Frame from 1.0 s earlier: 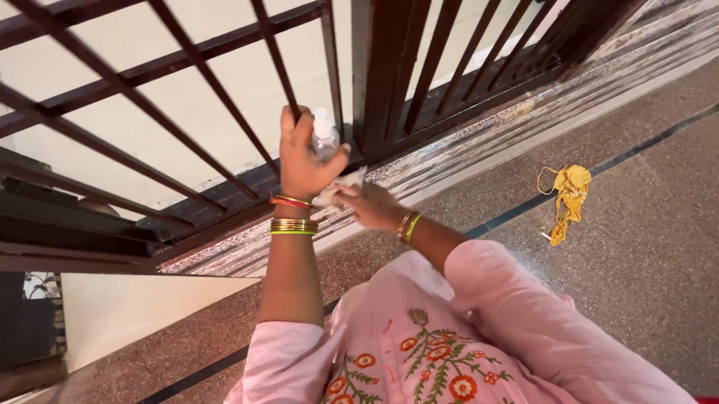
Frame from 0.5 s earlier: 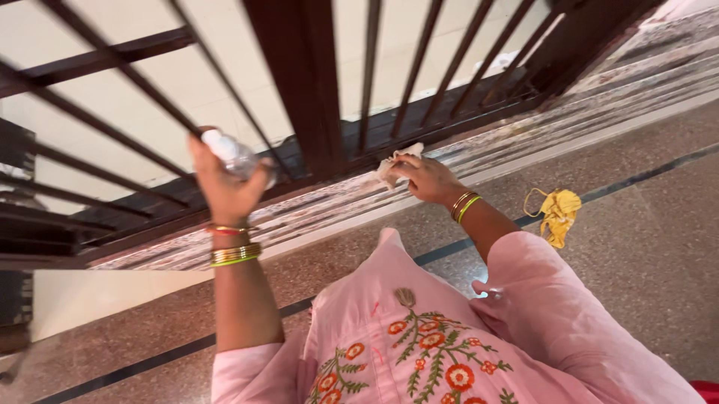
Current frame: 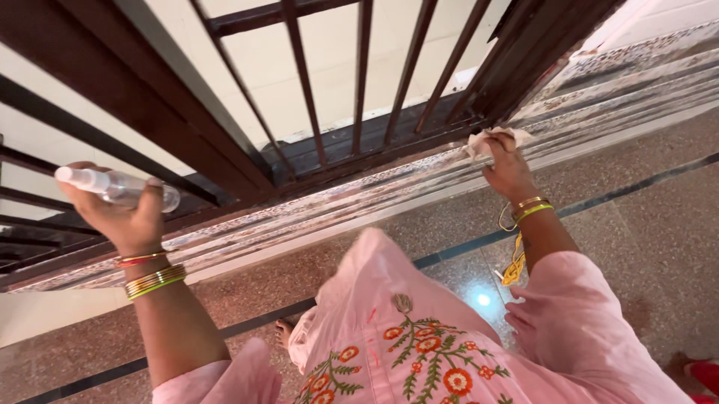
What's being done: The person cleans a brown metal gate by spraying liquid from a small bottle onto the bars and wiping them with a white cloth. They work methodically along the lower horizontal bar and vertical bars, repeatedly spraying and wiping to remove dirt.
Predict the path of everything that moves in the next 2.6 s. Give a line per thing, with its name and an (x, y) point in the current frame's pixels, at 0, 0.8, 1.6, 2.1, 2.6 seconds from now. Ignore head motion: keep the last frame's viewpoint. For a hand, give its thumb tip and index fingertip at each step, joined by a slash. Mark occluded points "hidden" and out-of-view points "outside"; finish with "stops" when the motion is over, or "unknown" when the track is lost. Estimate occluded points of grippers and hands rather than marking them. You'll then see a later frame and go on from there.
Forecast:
small clear spray bottle: (118, 189) (133, 183) (176, 181) (184, 181) (191, 188)
white cloth: (495, 140) (479, 141) (361, 175) (194, 237) (179, 236)
left hand: (153, 184)/(106, 172) (164, 178)/(127, 174) (196, 201)/(163, 170) (195, 201)/(176, 172) (203, 207)/(182, 179)
right hand: (485, 168)/(483, 140) (457, 146)/(475, 138) (334, 192)/(355, 170) (188, 268)/(189, 236) (190, 261)/(186, 243)

